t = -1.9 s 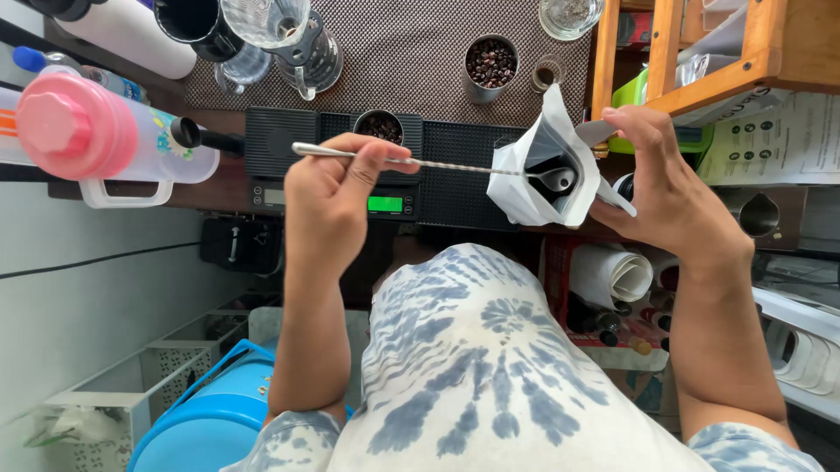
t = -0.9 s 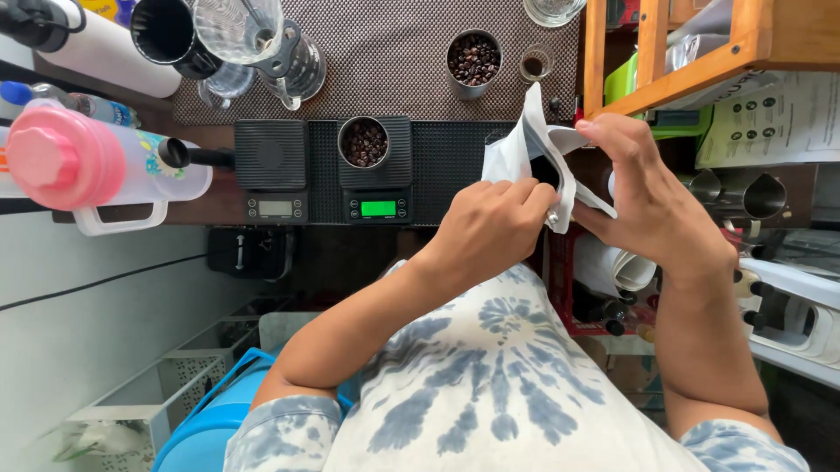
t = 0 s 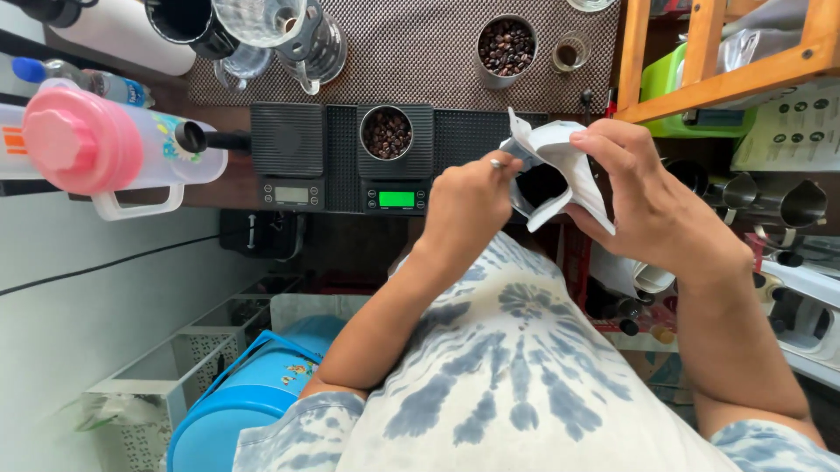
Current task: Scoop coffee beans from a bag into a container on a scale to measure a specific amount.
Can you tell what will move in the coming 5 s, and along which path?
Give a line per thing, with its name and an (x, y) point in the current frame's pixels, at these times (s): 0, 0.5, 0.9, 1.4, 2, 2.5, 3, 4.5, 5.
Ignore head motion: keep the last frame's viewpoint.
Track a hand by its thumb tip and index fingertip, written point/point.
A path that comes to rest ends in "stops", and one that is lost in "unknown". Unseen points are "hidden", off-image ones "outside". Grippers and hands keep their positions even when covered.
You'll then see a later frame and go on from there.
long metal bar spoon: (500, 165) (469, 178) (448, 182) (413, 178) (393, 177) (332, 159) (261, 152) (470, 205) (492, 215)
white coffee bean bag: (549, 174) (513, 181) (511, 177) (516, 174) (524, 172) (528, 173) (534, 176) (539, 179) (521, 168)
left hand: (513, 170)/(514, 170) (486, 174)/(491, 169) (421, 171)/(435, 170) (346, 164)/(369, 174) (301, 161)/(325, 173) (225, 166)/(256, 173) (195, 145)/(223, 154) (459, 196)/(454, 194) (495, 223)/(485, 212)
right hand: (568, 209)/(581, 137) (534, 213)/(530, 141) (540, 211)/(542, 133) (552, 207)/(555, 135) (565, 202)/(572, 128) (560, 204)/(571, 131) (559, 207)/(575, 136) (558, 207)/(570, 136) (561, 213)/(570, 142)

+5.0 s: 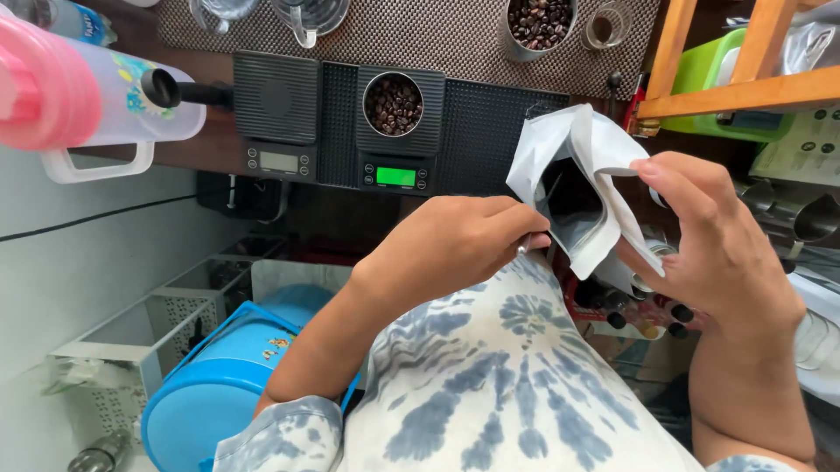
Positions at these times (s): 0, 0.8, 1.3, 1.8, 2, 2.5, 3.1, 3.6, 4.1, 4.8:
long metal bar spoon: (538, 240) (544, 191) (587, 202) (562, 193) (552, 207) (563, 226) (552, 184) (512, 183) (500, 193) (440, 176)
white coffee bean bag: (575, 184) (579, 172) (593, 174) (581, 170) (575, 173) (571, 169) (574, 174) (563, 184) (559, 185) (567, 183)
left hand: (541, 250)/(530, 234) (578, 210)/(563, 177) (594, 205)/(603, 188) (580, 172)/(561, 186) (570, 185)/(549, 190) (563, 212)/(547, 213) (564, 180)/(538, 191) (541, 178)/(530, 182) (489, 182)/(499, 179) (362, 142)/(392, 162)
right hand: (608, 236)/(648, 171) (622, 228)/(653, 157) (626, 231)/(659, 160) (623, 226)/(643, 154) (615, 230)/(634, 162) (616, 230)/(632, 160) (609, 223)/(611, 167) (586, 228)/(607, 182) (598, 234)/(620, 176) (605, 230)/(639, 172)

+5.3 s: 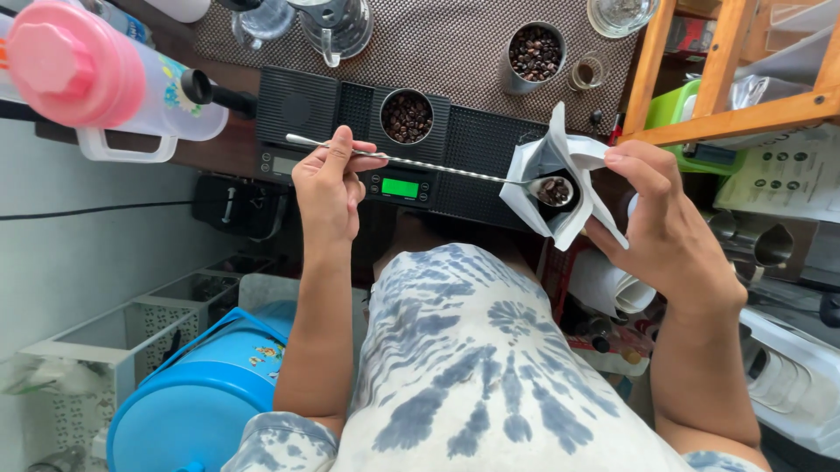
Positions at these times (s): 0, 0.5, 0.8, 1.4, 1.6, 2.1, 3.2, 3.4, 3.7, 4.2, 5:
long metal bar spoon: (433, 167) (294, 131) (293, 126) (329, 189) (366, 200) (530, 208) (541, 197) (538, 198) (519, 198) (499, 190) (455, 170)
white coffee bean bag: (556, 180) (557, 186) (564, 191) (569, 194) (568, 193) (577, 195) (582, 208) stops
left hand: (342, 130)/(365, 152) (204, 115)/(243, 132) (246, 107)/(266, 122) (211, 178)/(258, 192) (275, 181)/(307, 187) (552, 201)/(542, 197) (554, 208)/(553, 203) (556, 206)/(555, 202) (536, 190)/(536, 194) (485, 167)/(495, 179) (391, 126)/(417, 156)
right hand: (579, 221)/(614, 161) (584, 227)/(620, 166) (589, 226)/(621, 172) (588, 225)/(623, 171) (587, 225)/(620, 172) (584, 226)/(614, 176) (588, 255)/(614, 182) (584, 256)/(613, 183) (584, 238)/(616, 181) (583, 235)/(616, 174) (594, 229)/(627, 174)

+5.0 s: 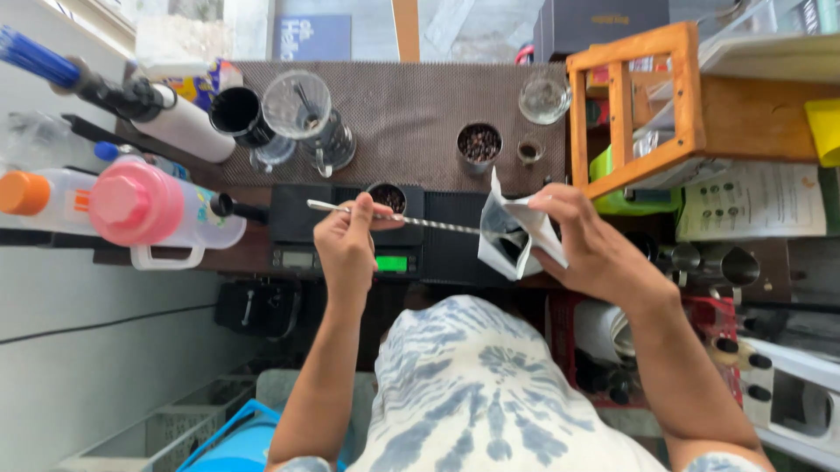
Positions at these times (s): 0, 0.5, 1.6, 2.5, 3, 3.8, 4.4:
long metal bar spoon: (417, 222) (412, 215) (333, 195) (279, 192) (391, 207) (501, 233) (505, 232)
white coffee bean bag: (513, 232) (518, 228) (508, 225) (506, 227) (516, 232) (534, 237) (533, 238)
left hand: (363, 196)/(387, 216) (344, 189)/(368, 209) (253, 181)/(275, 195) (232, 169)/(256, 188) (337, 182)/(355, 191) (516, 231)/(507, 233) (524, 240)/(515, 225)

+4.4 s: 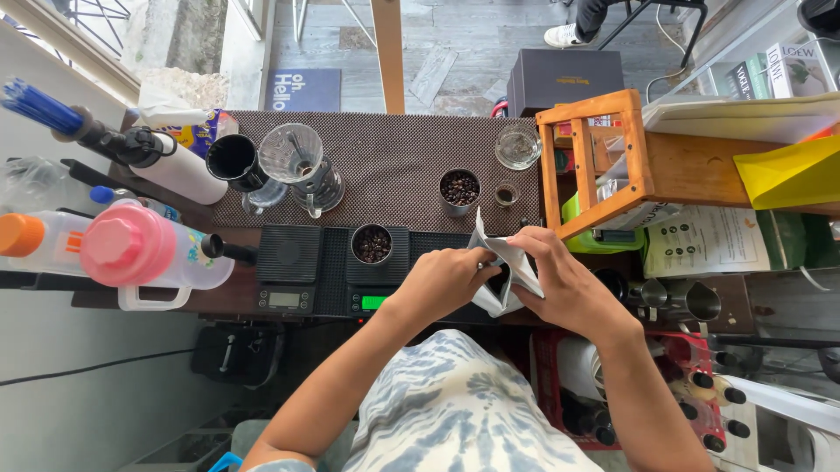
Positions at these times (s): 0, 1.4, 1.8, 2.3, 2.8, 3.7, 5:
long metal bar spoon: (480, 265) hidden hidden (495, 262) (507, 270) (450, 264) (414, 262)
white coffee bean bag: (504, 269) (495, 261) (494, 256) (491, 257) (488, 259) (478, 260) (490, 267)
left hand: (497, 271)/(489, 259) (481, 276)/(460, 287) (496, 274)/(477, 278) (504, 268)/(494, 255) (500, 272)/(500, 267) (445, 258)/(444, 255) (332, 240)/(348, 248)
right hand: (515, 291)/(513, 238) (526, 285)/(528, 251) (527, 282)/(521, 244) (525, 282)/(522, 244) (523, 282)/(520, 240) (507, 278)/(503, 236) (524, 287)/(524, 241)

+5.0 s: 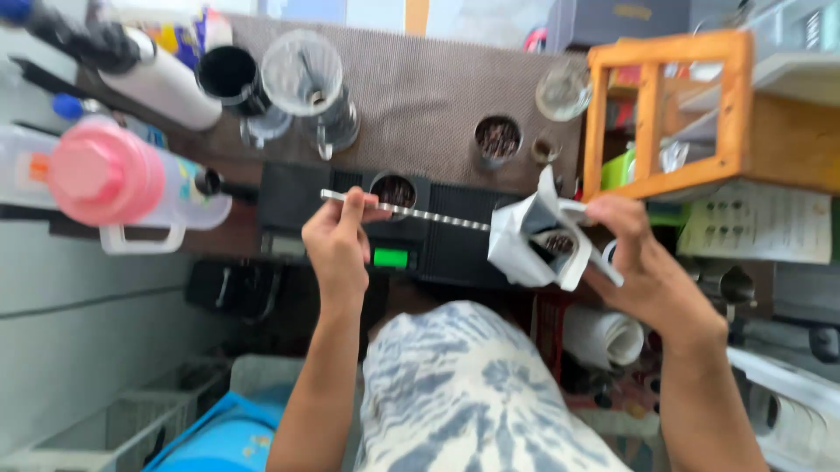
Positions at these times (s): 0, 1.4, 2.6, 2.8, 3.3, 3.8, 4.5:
long metal bar spoon: (449, 220) (295, 187) (308, 184) (297, 204) (433, 249) (422, 213) (506, 220)
white coffee bean bag: (542, 236) (544, 229) (529, 228) (528, 224) (538, 224) (532, 236) (529, 227)
left hand: (354, 185)/(371, 196) (207, 173)/(230, 184) (251, 165)/(257, 176) (210, 203)/(229, 208) (371, 246)/(380, 232) (336, 202)/(349, 194) (512, 226)/(504, 222)
right hand: (576, 262)/(596, 211) (572, 251)/(591, 200) (556, 248)/(568, 201) (552, 243)/(569, 195) (561, 238)/(586, 190) (555, 250)/(583, 197) (554, 271)/(559, 214)

